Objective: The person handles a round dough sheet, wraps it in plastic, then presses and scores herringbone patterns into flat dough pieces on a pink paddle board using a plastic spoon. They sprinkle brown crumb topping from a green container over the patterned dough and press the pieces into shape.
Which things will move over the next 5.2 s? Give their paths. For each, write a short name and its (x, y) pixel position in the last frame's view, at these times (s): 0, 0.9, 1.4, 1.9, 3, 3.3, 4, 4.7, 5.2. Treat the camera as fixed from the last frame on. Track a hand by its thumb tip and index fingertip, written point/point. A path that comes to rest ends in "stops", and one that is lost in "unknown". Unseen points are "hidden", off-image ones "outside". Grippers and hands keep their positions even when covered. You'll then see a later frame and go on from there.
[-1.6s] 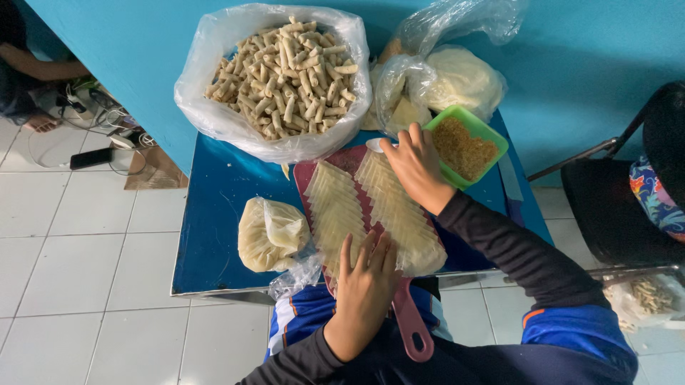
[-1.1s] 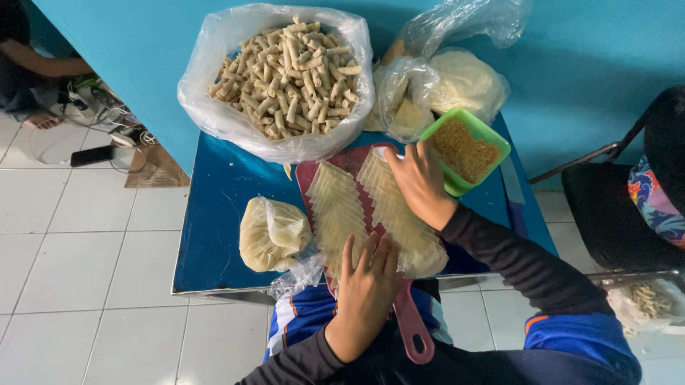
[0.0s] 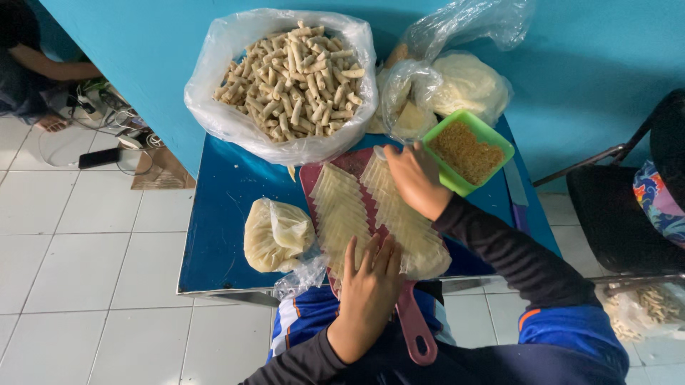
white plastic spoon: (382, 153) (384, 157) (398, 165) (413, 133) (261, 185) stops
small knotted plastic bag of yellowish dough: (278, 235) (278, 235) (278, 235) (278, 235) (267, 228) (250, 224) (243, 221) (244, 228) (244, 228)
green container of brown crumbs: (468, 151) (468, 151) (468, 151) (468, 151) (468, 151) (456, 152) (450, 164) stops
left hand: (397, 272)/(396, 243) (397, 276)/(395, 245) (398, 274)/(395, 245) (401, 282)/(393, 250) (281, 262)/(286, 233) (258, 261)/(265, 237) (247, 254)/(251, 230) (321, 281)/(327, 251) (393, 286)/(379, 261)
right hand: (402, 169)/(393, 153) (409, 172)/(393, 151) (421, 180)/(411, 167) (425, 129)/(429, 127) (341, 182)/(356, 173) (464, 168)/(465, 158) (453, 185)/(459, 173) (448, 177)/(449, 176) (405, 245)/(401, 236)

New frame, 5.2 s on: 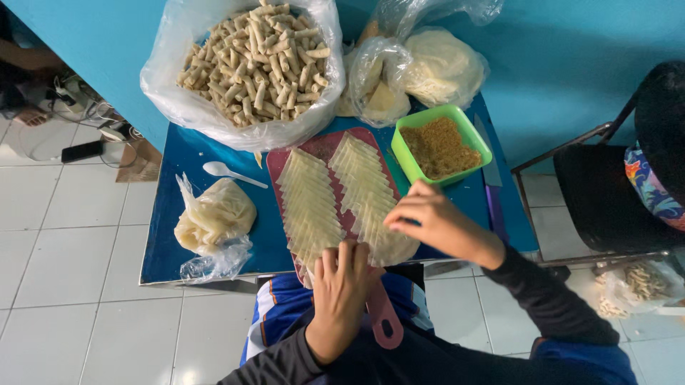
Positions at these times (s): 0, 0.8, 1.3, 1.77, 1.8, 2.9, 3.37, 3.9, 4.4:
thin triangular dough wrapper: (390, 243) (380, 252) (388, 252) (395, 247) (395, 248) (391, 257) (389, 249) stops
left hand: (380, 271)/(366, 247) (374, 264)/(361, 254) (378, 257)/(371, 253) (389, 257)/(384, 247) (389, 256)/(383, 248) (388, 274)/(384, 257) (383, 257)/(377, 252) (372, 270)/(379, 253) (381, 273)/(380, 257)
right hand: (391, 230)/(387, 221) (390, 258)/(384, 250) (395, 251)/(397, 242) (407, 252)/(412, 244) (406, 252)/(412, 245) (400, 276)/(397, 254) (397, 256)/(392, 242) (397, 260)/(395, 250) (398, 260)/(390, 246)

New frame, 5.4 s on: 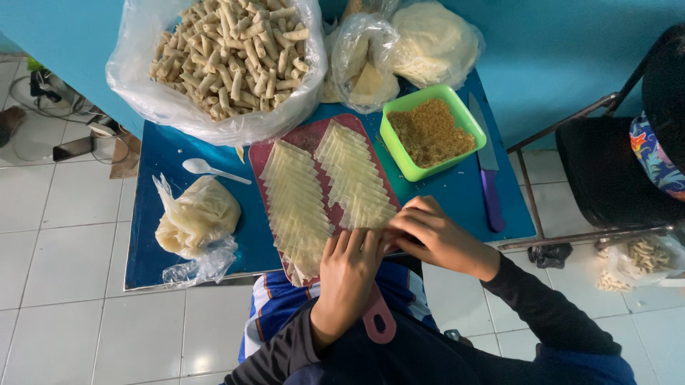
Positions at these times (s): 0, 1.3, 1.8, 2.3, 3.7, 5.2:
thin triangular dough wrapper: (384, 234) (381, 228) (382, 227) (380, 219) hidden hidden
thin triangular dough wrapper: hidden hidden hidden hidden (399, 223) (374, 241)
left hand: (382, 243)/(374, 238) (376, 243)/(375, 232) (376, 244)/(371, 228) (370, 235)/(370, 219) (384, 251)/(382, 227) (374, 256)/(358, 250)
right hand: (395, 245)/(389, 225) (390, 233)/(387, 220) (398, 238)/(395, 228) (392, 228)/(386, 215) (406, 87)/(417, 86) (387, 246)/(374, 234)

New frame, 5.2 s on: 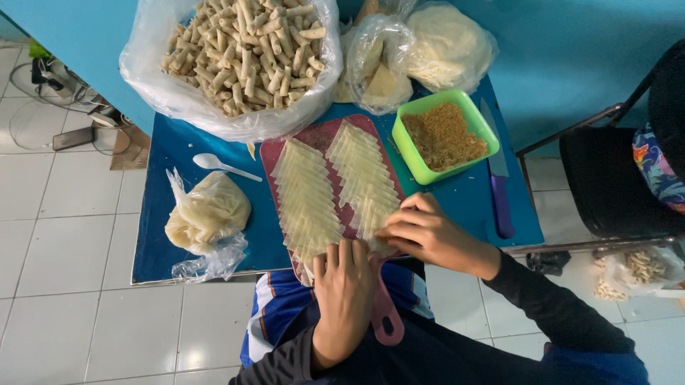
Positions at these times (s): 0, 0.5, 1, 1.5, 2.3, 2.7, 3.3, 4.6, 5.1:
thin triangular dough wrapper: (376, 242) (380, 240) (386, 233) (387, 237) (388, 238) (383, 240) (383, 244) (384, 236) (385, 229)
left hand: (375, 257)/(360, 250) (376, 250)/(365, 249) (379, 248)/(373, 232) (379, 256)/(383, 236) (394, 247)/(382, 239) (382, 253)/(375, 239) (376, 266)/(380, 247) (380, 249)/(377, 239) (384, 239)/(378, 235)
right hand: (389, 248)/(376, 235) (393, 237)/(388, 229) (410, 228)/(415, 220) (406, 235)/(413, 228) (399, 248)/(400, 234) (400, 252)/(393, 239) (402, 253)/(390, 242) (398, 246)/(394, 234) (394, 238)/(393, 225)

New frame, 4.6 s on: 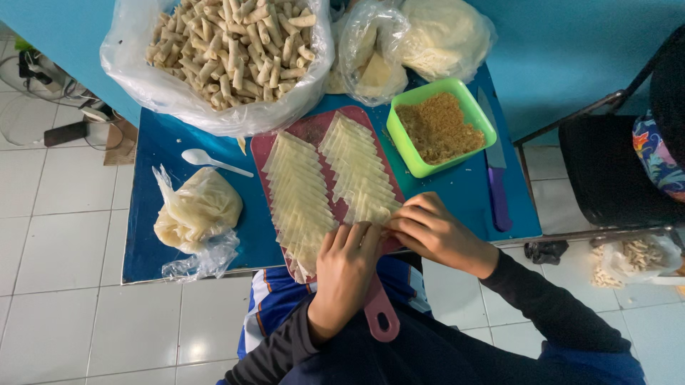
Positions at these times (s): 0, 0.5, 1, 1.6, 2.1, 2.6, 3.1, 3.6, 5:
thin triangular dough wrapper: (382, 228) (383, 222) (383, 224) (380, 220) (378, 215) (373, 205) (366, 199) (390, 199) hidden
left hand: (378, 241)/(374, 231) (381, 231)/(376, 227) (372, 247)/(377, 221) (374, 238)/(373, 219) (367, 238)/(368, 211) (366, 222)/(363, 201) (362, 230)/(350, 204) (355, 232)/(384, 195) (371, 235)/(358, 219)
right hand: (396, 239)/(392, 226) (391, 231)/(391, 218) (392, 231)/(390, 221) (392, 229)/(388, 217) (396, 228)/(391, 220) (388, 215)/(384, 205) (383, 213)/(372, 195) (403, 196)/(385, 186) (439, 151)/(442, 142)

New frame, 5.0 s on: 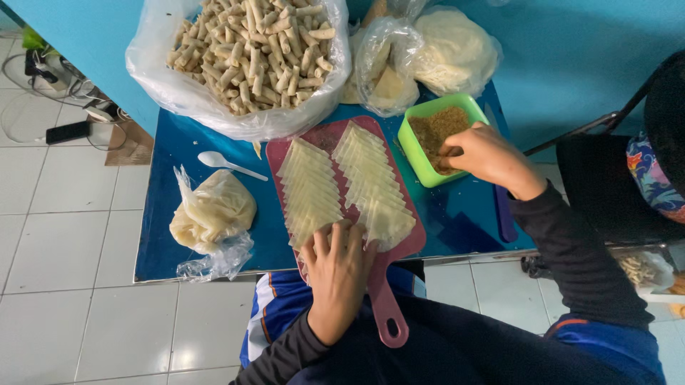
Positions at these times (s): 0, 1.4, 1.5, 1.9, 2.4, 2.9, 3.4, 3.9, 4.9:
thin triangular dough wrapper: (389, 225) (378, 233) (377, 233) (381, 232) (388, 228) stops
left hand: (373, 243)/(360, 227) (381, 248)/(368, 236) (381, 244)/(367, 233) (373, 243)/(366, 238) (389, 244)/(383, 234) (387, 241)/(378, 221) (386, 241)/(379, 224) (380, 256)/(388, 236) (379, 239)/(378, 229)
right hand: (440, 164)/(443, 155) (388, 239)/(381, 230) (389, 239)/(384, 230) (389, 232)/(392, 223) (405, 228)/(411, 219) (398, 235)/(401, 220) (398, 238)/(395, 228) (404, 244)/(391, 233) (397, 231)/(393, 219)

